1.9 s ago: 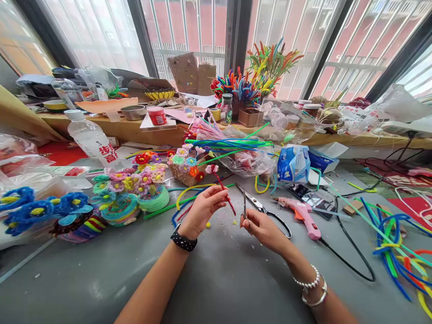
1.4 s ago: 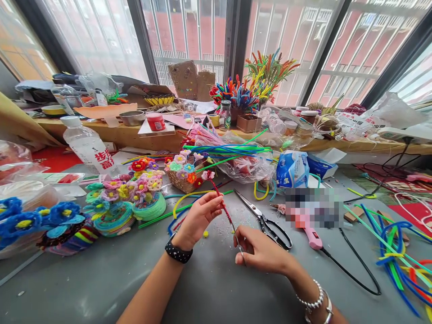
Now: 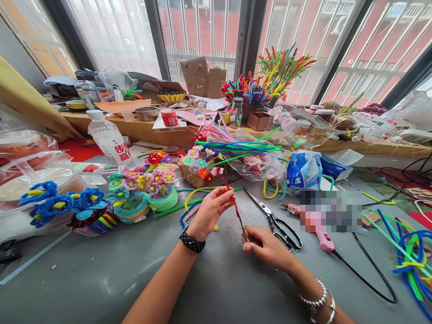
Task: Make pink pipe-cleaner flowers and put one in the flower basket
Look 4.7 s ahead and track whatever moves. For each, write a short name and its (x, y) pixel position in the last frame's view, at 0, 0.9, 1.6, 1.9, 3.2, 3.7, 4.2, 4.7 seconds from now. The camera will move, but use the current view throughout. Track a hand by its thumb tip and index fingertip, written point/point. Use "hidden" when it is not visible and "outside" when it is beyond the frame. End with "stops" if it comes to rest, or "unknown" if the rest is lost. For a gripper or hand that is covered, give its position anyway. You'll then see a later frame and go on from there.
pink pipe-cleaner flower with red stem: (228, 189) (228, 189) (228, 189) (230, 190) (236, 194) (235, 192) (232, 191) (229, 190)
small metal scissors: (244, 231) (244, 229) (242, 229) (242, 231) (250, 233) (246, 232) (245, 225) (254, 220)
left hand: (233, 194)/(232, 191) (232, 192)/(229, 190) (232, 192)/(230, 190) (235, 194)/(233, 191) (241, 200)/(241, 197) (240, 198)/(238, 197) (236, 195)/(234, 195) (234, 194)/(233, 193)
right hand: (242, 246)/(250, 250) (240, 235)/(248, 244) (238, 234)/(247, 245) (239, 237)/(244, 248) (252, 245)/(251, 250) (245, 239)/(248, 248) (240, 231)/(250, 243) (258, 230)/(251, 241)

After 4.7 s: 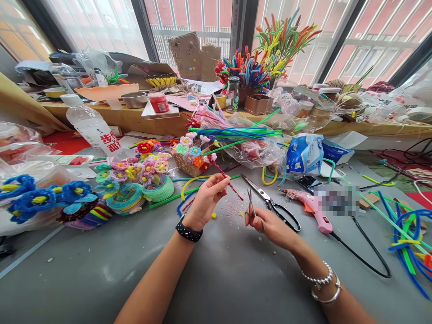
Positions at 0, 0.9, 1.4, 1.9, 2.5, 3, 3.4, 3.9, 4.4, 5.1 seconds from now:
pink pipe-cleaner flower with red stem: (225, 177) (232, 182) (228, 180) (225, 178) (235, 182) (228, 177) (227, 177) (225, 176) (221, 175) (227, 178)
small metal scissors: (251, 207) (244, 218) (243, 214) (260, 198) (257, 200) (251, 204) (244, 221) stops
left hand: (229, 181)/(229, 180) (238, 188)/(234, 190) (237, 186)/(231, 189) (230, 180)/(227, 181) (243, 191)/(242, 190) (235, 184)/(237, 180) (232, 182)/(235, 178) (232, 181)/(234, 178) (228, 179)/(229, 176) (235, 183)/(235, 181)
right hand: (255, 217)/(249, 227) (240, 227)/(246, 233) (235, 220)/(253, 228) (253, 205)/(258, 218) (246, 208)/(250, 218) (260, 206)/(240, 218) (246, 228)/(242, 242) (241, 228)/(246, 242) (237, 222)/(252, 235) (240, 228)/(245, 237)

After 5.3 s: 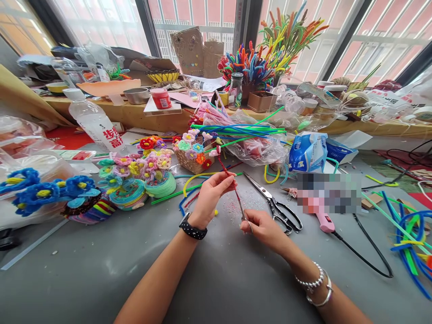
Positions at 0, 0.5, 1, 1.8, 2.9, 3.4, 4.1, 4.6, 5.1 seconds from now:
pink pipe-cleaner flower with red stem: (227, 173) (226, 173) (234, 178) (228, 174) (235, 181) (233, 180) (231, 178) (227, 176) (234, 181)
small metal scissors: (244, 216) (247, 208) (245, 216) (244, 211) (252, 201) (242, 221) (239, 216) (241, 210) (243, 216)
left hand: (234, 178)/(235, 176) (234, 178)/(235, 177) (241, 185)/(242, 184) (236, 181)/(236, 180) (239, 180)/(238, 187) (237, 179)/(237, 186) (235, 178)/(235, 184) (230, 175)/(231, 181) (238, 179)/(236, 187)
right hand: (236, 221)/(249, 230) (245, 216)/(246, 228) (245, 226)/(243, 233) (240, 216)/(245, 231) (249, 204)/(244, 224) (241, 235)/(238, 239) (237, 223)/(240, 236) (237, 218)/(244, 234) (240, 225)/(248, 234)

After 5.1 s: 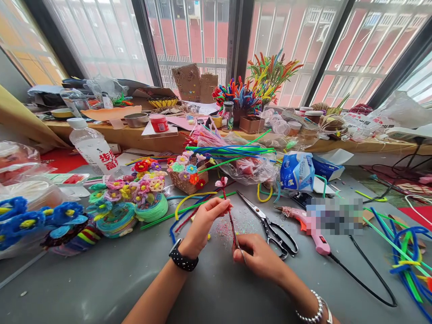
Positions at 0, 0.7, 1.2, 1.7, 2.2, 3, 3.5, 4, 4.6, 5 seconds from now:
small metal scissors: (236, 241) (237, 234) (242, 229) (231, 241) (233, 237) (232, 243) (231, 239) stops
left hand: (230, 202)/(228, 209) (226, 201)/(225, 207) (226, 201)/(231, 203) (228, 202)/(233, 205) (224, 199)/(227, 201) (226, 201)/(230, 203) (224, 199)/(228, 200) stops
right hand: (232, 252)/(242, 262) (230, 240)/(242, 259) (242, 240)/(237, 253) (239, 254)/(225, 274) (232, 246)/(237, 267) (228, 258)/(236, 263) (230, 251)/(234, 264) (230, 250)/(227, 269) (229, 244)/(228, 264) (232, 246)/(230, 269)

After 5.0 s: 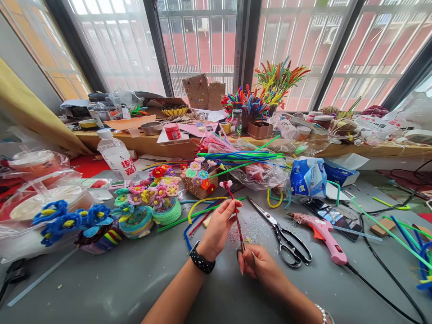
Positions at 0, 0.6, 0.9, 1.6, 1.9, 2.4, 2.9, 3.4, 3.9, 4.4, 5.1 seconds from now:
pink pipe-cleaner flower with red stem: (234, 203) (231, 204) (237, 206) (249, 205) (248, 206) (254, 215) (255, 215) (249, 215) (249, 217) (250, 215) (253, 218)
small metal scissors: (242, 244) (265, 220) (268, 219) (265, 221) (263, 225) (261, 239) (259, 237) (253, 235) (255, 235) stops
left hand: (235, 202)/(238, 203) (233, 200)/(234, 203) (243, 207)/(241, 208) (257, 222)/(257, 221) (255, 221)/(255, 222) (257, 230)/(256, 238) (257, 230)/(257, 241) (253, 228)/(252, 236) (256, 231)/(252, 239) (256, 230)/(253, 237) (258, 233)/(254, 241)
right hand: (246, 249)/(243, 272) (263, 223)/(265, 244) (256, 226)/(256, 236) (253, 228)/(251, 237) (263, 230)/(246, 238) (265, 250)/(251, 258) (259, 249)/(258, 262) (252, 243)/(249, 260) (253, 240)/(254, 257) stops

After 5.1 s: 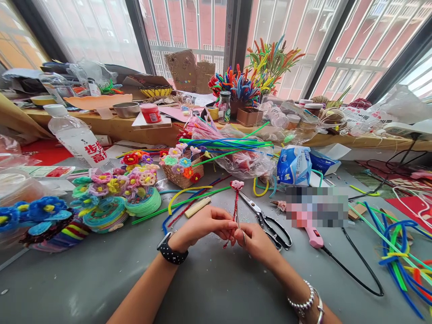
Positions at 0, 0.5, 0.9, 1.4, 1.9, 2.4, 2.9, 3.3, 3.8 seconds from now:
left hand: (238, 224)/(235, 233) (238, 224)/(235, 230) (238, 224)/(235, 231) (239, 225)/(234, 230) (235, 216)/(235, 226) (235, 219)/(236, 231) (234, 219)/(234, 230) (235, 224)/(237, 236) (234, 224)/(236, 235)
right hand: (235, 231)/(232, 247) (231, 226)/(239, 246) (236, 228)/(234, 241) (233, 224)/(240, 244) (237, 231)/(233, 245) (236, 234)/(232, 252) (232, 232)/(233, 251) (234, 237)/(228, 249) (236, 237)/(230, 256)

